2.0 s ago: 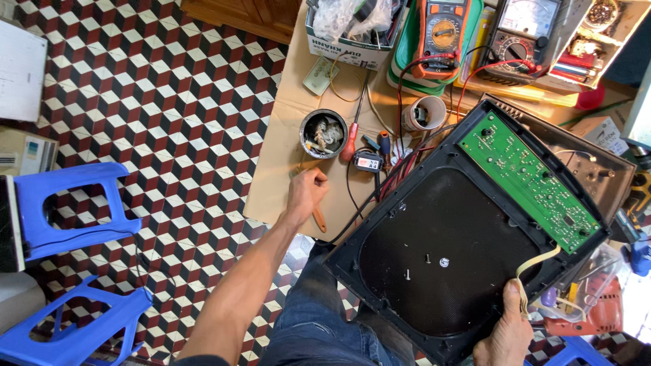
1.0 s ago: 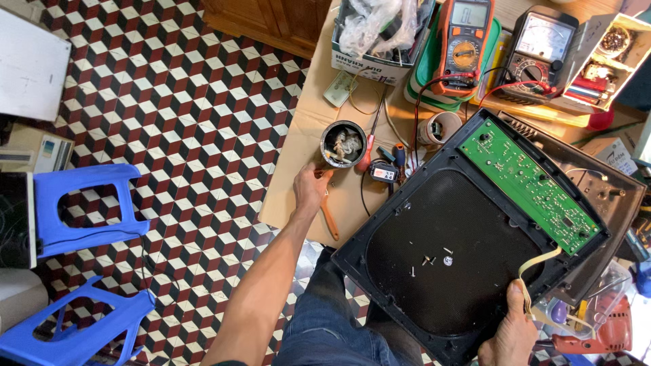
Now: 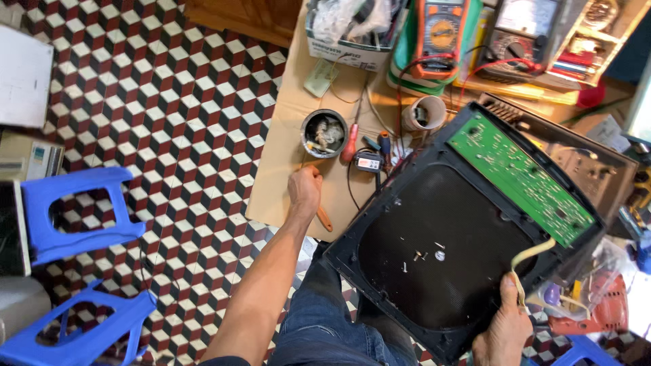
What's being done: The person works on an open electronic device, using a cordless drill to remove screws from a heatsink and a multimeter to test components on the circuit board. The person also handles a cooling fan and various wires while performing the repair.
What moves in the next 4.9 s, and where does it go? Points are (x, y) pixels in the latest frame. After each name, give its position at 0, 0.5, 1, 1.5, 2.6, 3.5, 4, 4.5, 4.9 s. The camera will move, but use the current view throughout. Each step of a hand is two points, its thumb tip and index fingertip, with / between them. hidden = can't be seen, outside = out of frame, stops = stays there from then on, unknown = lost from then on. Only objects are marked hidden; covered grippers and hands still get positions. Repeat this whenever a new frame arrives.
black cooktop cover with green circuit board: (463, 234) (446, 226) (442, 237) (467, 246) (338, 214) (306, 188) (312, 184) (295, 187) (300, 184)
tin can of scraps: (323, 134) (323, 134) (323, 134) (323, 134) (201, 128) (244, 208) (268, 184) (301, 109) (355, 74)
orange-handled paintbrush: (322, 216) (322, 216) (322, 216) (321, 195) hidden (388, 143) stops
left hand: (317, 177)/(314, 172) (365, 211)/(360, 210) (309, 185)/(292, 186) (326, 198)/(306, 188) (180, 144)/(186, 145) (223, 224)/(227, 215) (246, 195)/(247, 181) (284, 116)/(283, 119) (340, 77)/(339, 86)
right hand: (507, 278)/(503, 272) (492, 267)/(488, 258) (490, 276)/(488, 269) (513, 291)/(513, 286) (398, 225)/(392, 223) (344, 188)/(342, 196) (345, 189)/(346, 207) (334, 194)/(349, 210) (370, 223)/(380, 224)

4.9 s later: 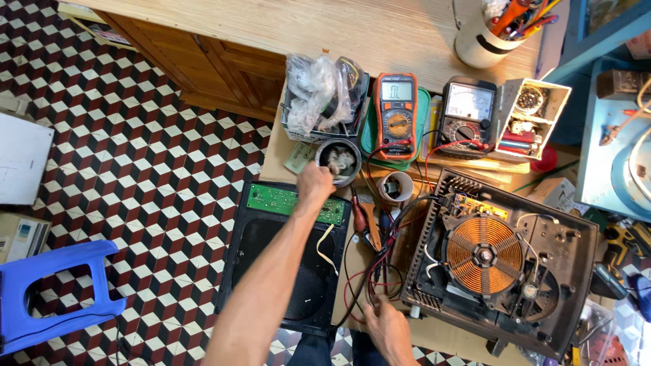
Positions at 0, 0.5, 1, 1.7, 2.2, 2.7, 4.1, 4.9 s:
thin loop of wire: hidden hidden hidden (308, 168) (313, 158) (327, 81) hidden hidden
small pale green packet: (299, 159) (299, 159) (298, 150) (277, 159) stops
left hand: (325, 165)/(325, 172) (323, 163)/(320, 160) (300, 166)/(289, 156) (309, 169)/(300, 169) (317, 159)/(306, 159) (327, 99)/(323, 97) (431, 268)/(421, 264) (427, 238)/(419, 228)
right hand: (363, 302)/(373, 300) (377, 313)/(383, 308) (382, 318)/(389, 319) (382, 315)/(386, 317) (371, 318)/(377, 321) (371, 315)/(379, 313) outside/(560, 360) (535, 271)/(529, 266)

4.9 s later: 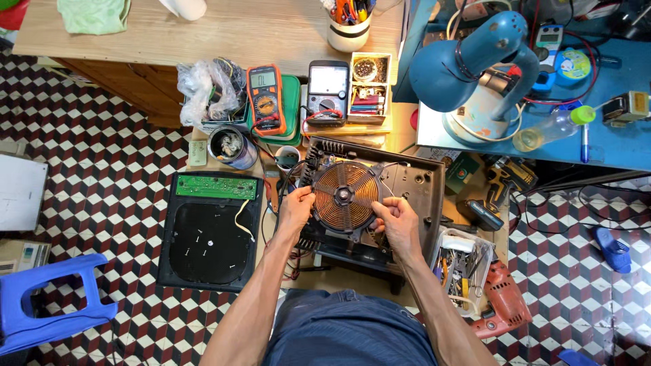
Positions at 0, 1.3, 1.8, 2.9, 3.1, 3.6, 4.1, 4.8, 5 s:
round copper induction coil: (344, 195) (386, 173) (388, 180) (396, 184) (395, 183) (393, 186) (400, 185) (229, 203) (201, 179)
left hand: (312, 196)/(311, 190) (381, 182)/(380, 175) (341, 173)/(344, 172) (352, 177)/(354, 177) (351, 175)/(353, 176) (351, 180)/(353, 177) (347, 174)/(346, 158) (217, 229)/(219, 220) (191, 203)/(194, 195)
right hand: (375, 203)/(379, 202) (377, 190)/(367, 180) (390, 200)/(386, 198) (392, 199)/(385, 198) (390, 199)/(382, 198) (385, 202)/(380, 199) (392, 204)/(384, 202) (279, 199)/(281, 187) (281, 209)/(288, 191)

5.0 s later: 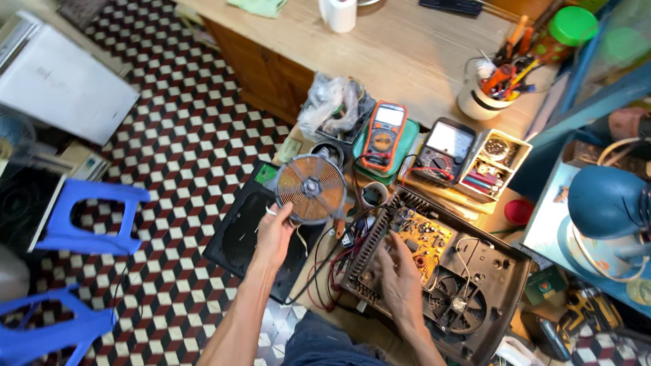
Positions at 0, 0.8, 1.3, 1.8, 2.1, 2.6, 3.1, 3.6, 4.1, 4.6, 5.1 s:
round copper induction coil: (310, 188) (329, 83) (338, 98) (346, 113) stops
cooktop base with orange circuit board and fan: (437, 272) (437, 272) (437, 272) (437, 272) (444, 281) stops
left hand: (289, 204)/(292, 197) (300, 105)/(305, 99) (323, 122)/(319, 123) (371, 221)/(368, 216) (379, 243)/(372, 240) (380, 250)/(373, 253) (394, 263)/(388, 255) (402, 266)/(389, 253) (402, 268)/(383, 252) stops
right hand: (381, 252)/(388, 234) (442, 314)/(449, 313) (442, 336)/(450, 333) (471, 354)/(478, 351) (500, 350)/(513, 347) (497, 352)/(501, 350) (500, 349)/(501, 347) (461, 297)/(462, 295) (448, 291)/(446, 292) (433, 290)/(439, 301) (434, 291)/(437, 292)

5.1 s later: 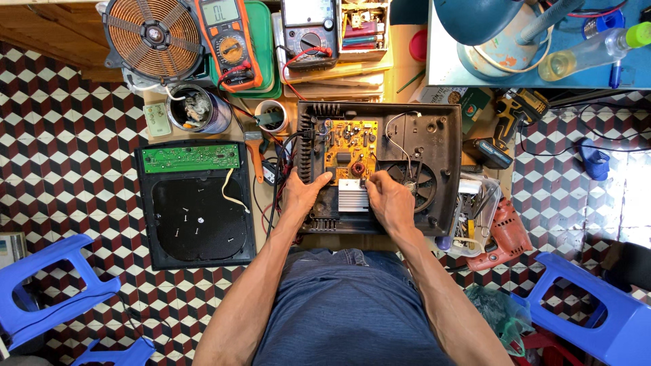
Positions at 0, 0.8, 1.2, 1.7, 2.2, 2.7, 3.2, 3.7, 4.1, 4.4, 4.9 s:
left hand: (330, 176)/(308, 169) (329, 176)/(305, 169) (306, 188)/(287, 177) (297, 196)/(293, 186) (264, 210)/(255, 203) (273, 222)/(270, 219) (270, 222)/(269, 230) (275, 218)/(283, 225) (273, 218)/(275, 221) (272, 207)/(265, 200) (292, 194)/(293, 192)
right hand: (369, 183)/(373, 181) (345, 199)/(346, 188) (354, 197)/(352, 189) (332, 205)/(329, 187) (392, 192)/(395, 186) (382, 204)/(382, 202) (385, 202)/(387, 216) (384, 205)/(383, 207) (381, 208)/(381, 207) (362, 209)/(365, 199) (341, 198)/(348, 172)

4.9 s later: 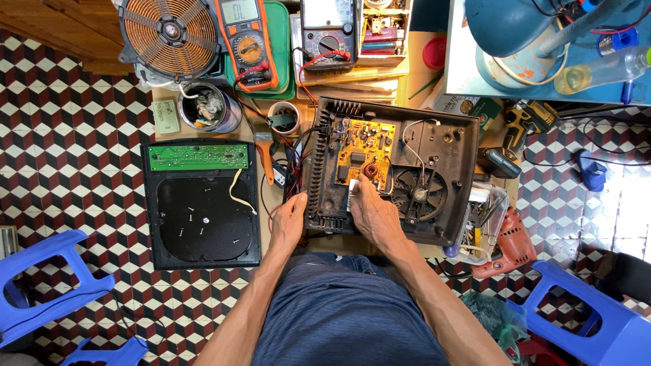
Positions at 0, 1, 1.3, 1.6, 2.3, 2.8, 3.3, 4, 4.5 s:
black power cord with plug: (288, 183) (266, 229) (268, 237) (266, 247) (260, 326) (313, 322) outside outside outside
left hand: (302, 197)/(303, 195) (261, 230)/(262, 238) (281, 246)/(273, 240) (274, 253)/(271, 255) (191, 258)/(210, 250) (229, 237)/(245, 234) outside/(402, 347) outside/(409, 363) (463, 346)/(465, 322)
right hand: (353, 203)/(361, 177) (399, 209)/(397, 210) (387, 236)/(389, 243) (370, 253)/(369, 246) (345, 322)/(345, 316) (486, 340)/(490, 325) outside outside outside

